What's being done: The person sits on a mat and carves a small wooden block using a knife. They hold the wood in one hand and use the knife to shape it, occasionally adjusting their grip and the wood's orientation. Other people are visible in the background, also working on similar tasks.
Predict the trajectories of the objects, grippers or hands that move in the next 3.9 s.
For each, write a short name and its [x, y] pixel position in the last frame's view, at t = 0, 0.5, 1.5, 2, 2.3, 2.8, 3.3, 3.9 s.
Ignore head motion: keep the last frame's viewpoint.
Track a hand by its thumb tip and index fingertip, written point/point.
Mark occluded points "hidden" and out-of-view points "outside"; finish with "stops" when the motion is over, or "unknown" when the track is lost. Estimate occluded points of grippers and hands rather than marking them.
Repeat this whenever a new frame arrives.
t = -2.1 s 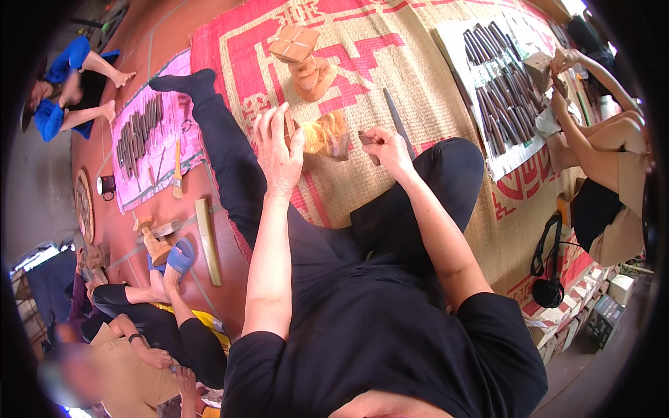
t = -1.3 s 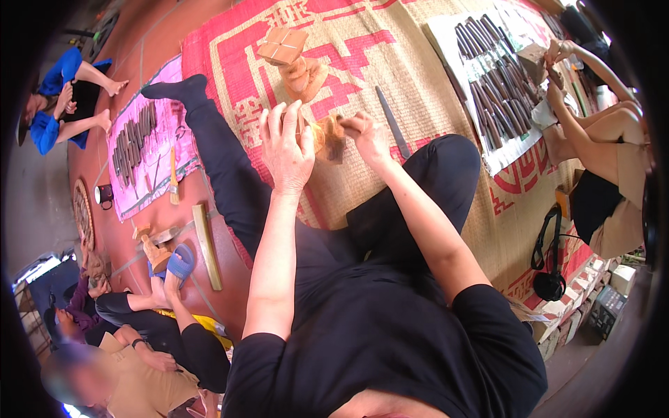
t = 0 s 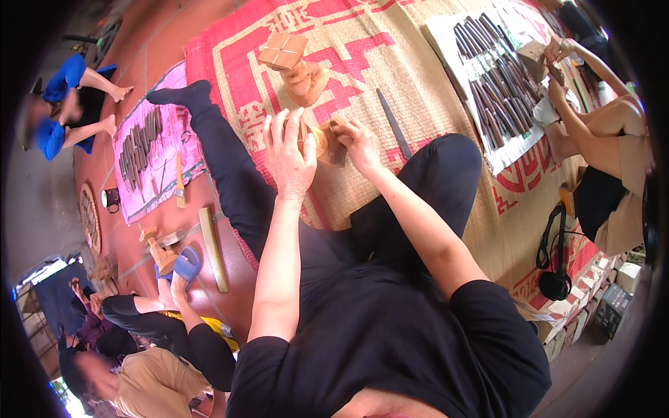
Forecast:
small folded piece of dark sandpaper: [338, 127] [343, 148] [334, 124] [341, 148] [342, 129] [340, 152] [347, 127] [335, 148]
right hand: [340, 139]/[336, 130] [345, 150]/[340, 143] [338, 136]/[334, 128] [342, 150]/[338, 138] [339, 137]/[341, 124] [340, 157]/[336, 145] [344, 141]/[343, 133] [337, 154]/[335, 145]

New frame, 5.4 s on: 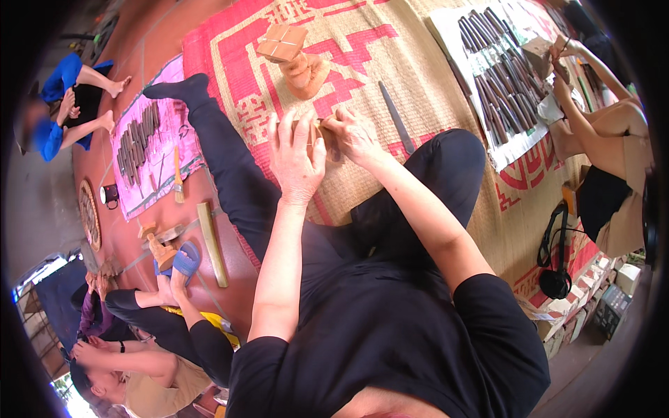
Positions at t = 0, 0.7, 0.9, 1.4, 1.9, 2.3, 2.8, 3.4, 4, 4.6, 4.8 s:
small folded piece of dark sandpaper: [322, 124] [348, 112] [329, 124] [352, 116] [341, 111] [345, 117] [328, 122] hidden hidden hidden hidden
left hand: [316, 141]/[309, 113] [323, 144]/[318, 117] [322, 145]/[316, 116] [327, 144]/[322, 115] [322, 145]/[319, 116] [325, 150]/[320, 121] [322, 147]/[318, 117] [329, 141]/[318, 111] [336, 141]/[327, 117] [342, 145]/[337, 117] [343, 143]/[337, 116]
right hand: [333, 130]/[328, 123] [350, 117]/[345, 113] [342, 131]/[336, 125] [361, 120]/[354, 116] [347, 117]/[344, 114] [350, 123]/[349, 120] [343, 125]/[337, 121] [344, 117]/[336, 111] [349, 109]/[343, 106] [353, 114]/[348, 109] [352, 106]/[348, 102]

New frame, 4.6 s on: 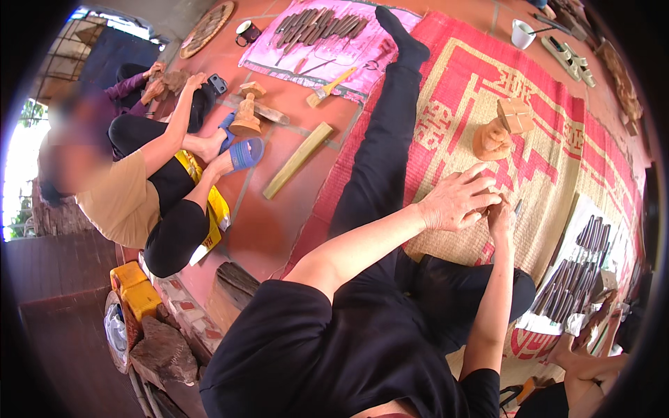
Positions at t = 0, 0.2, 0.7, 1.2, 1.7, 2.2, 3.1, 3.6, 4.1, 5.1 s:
small folded piece of dark sandpaper: hidden hidden hidden [488, 210] [481, 192] [472, 197] [476, 210] [477, 211] [477, 209] [478, 204]
left hand: [478, 215]/[497, 198] [480, 215]/[498, 198] [477, 216]/[494, 199] [477, 216]/[496, 198] [466, 209]/[484, 189] [465, 207]/[484, 190] [474, 214]/[493, 197] [471, 213]/[491, 196] [471, 213]/[491, 195] [464, 206]/[485, 186]
right hand: [486, 198]/[486, 191] [492, 194]/[492, 188] [487, 201]/[486, 198] [492, 211]/[489, 209] [483, 198]/[480, 194] [477, 203]/[474, 197] [479, 220]/[476, 214] [481, 223]/[477, 214] [488, 226]/[486, 222] [479, 211]/[478, 204]

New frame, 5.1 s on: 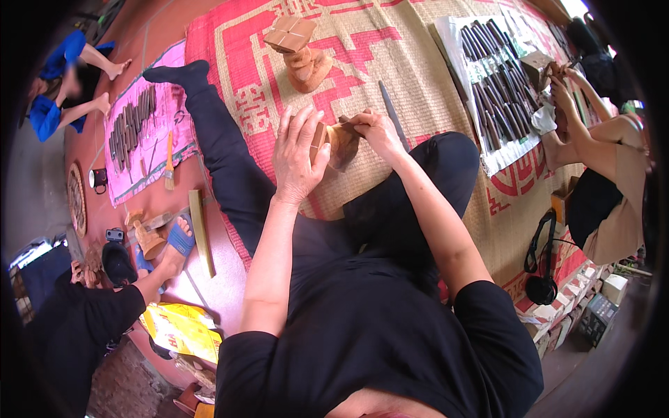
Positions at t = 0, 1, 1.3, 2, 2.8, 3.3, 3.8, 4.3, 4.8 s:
small folded piece of dark sandpaper: [348, 123] [361, 112] [343, 124] [342, 122] [349, 103] [340, 105] [347, 110] [342, 106] [340, 110]
left hand: [323, 145]/[319, 112] [322, 147]/[315, 116] [324, 145]/[316, 115] [330, 141]/[319, 111] [336, 149]/[323, 120] [335, 166]/[319, 139] [342, 159]/[336, 133] [348, 141]/[337, 131] [337, 138]/[326, 132]
right hand: [355, 128]/[349, 124] [355, 118]/[358, 114] [337, 126]/[344, 122] [336, 122]/[344, 119] [341, 107]/[351, 107] [337, 110]/[343, 109] [335, 112]/[341, 109] [339, 110]/[348, 109] [335, 113]/[342, 110]

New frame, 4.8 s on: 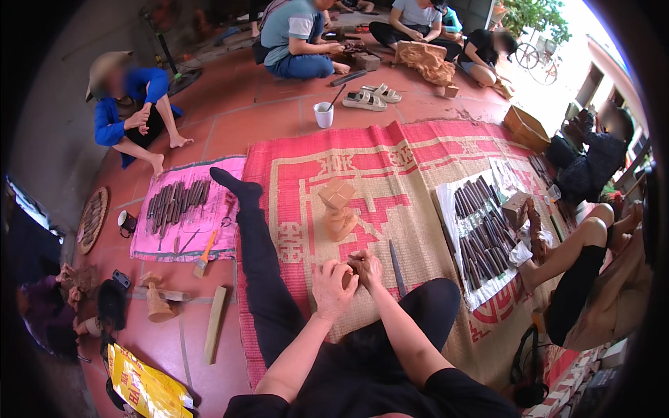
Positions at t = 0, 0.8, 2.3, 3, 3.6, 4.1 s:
left hand: [355, 279]/[349, 273] [348, 284]/[341, 278] [362, 276]/[355, 269] [356, 272]/[349, 264] [358, 271]/[351, 264] [354, 267]/[347, 260]

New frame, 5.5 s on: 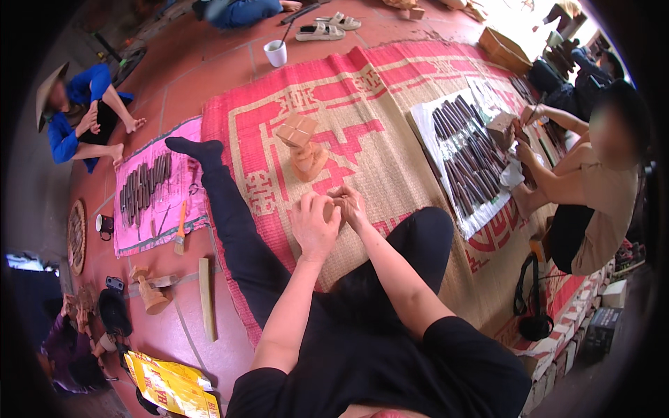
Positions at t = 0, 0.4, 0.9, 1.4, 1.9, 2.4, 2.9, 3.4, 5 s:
carved wooden figurine with square base: [332, 210] [330, 215] [335, 214] [335, 215] [332, 216] [331, 215] [337, 216] [390, 203] [390, 203]
small folded piece of dark sandpaper: [337, 195] [332, 195] [337, 194] [337, 193] [343, 194] [340, 191] [346, 194] [350, 202] [347, 211]
left hand: [334, 210]/[328, 203] [334, 211]/[327, 205] [338, 216]/[332, 209] [337, 217]/[332, 211] [328, 216]/[321, 210] [314, 201]/[315, 200] [331, 188]/[330, 185] [404, 268]/[398, 240] [399, 350]/[428, 344]
right hand: [329, 199]/[333, 196] [329, 197]/[336, 196] [330, 197]/[336, 198] [334, 195]/[340, 195] [339, 194]/[343, 192] [335, 190]/[342, 191] [343, 195]/[351, 194] [345, 205]/[350, 204] [347, 211]/[352, 212]

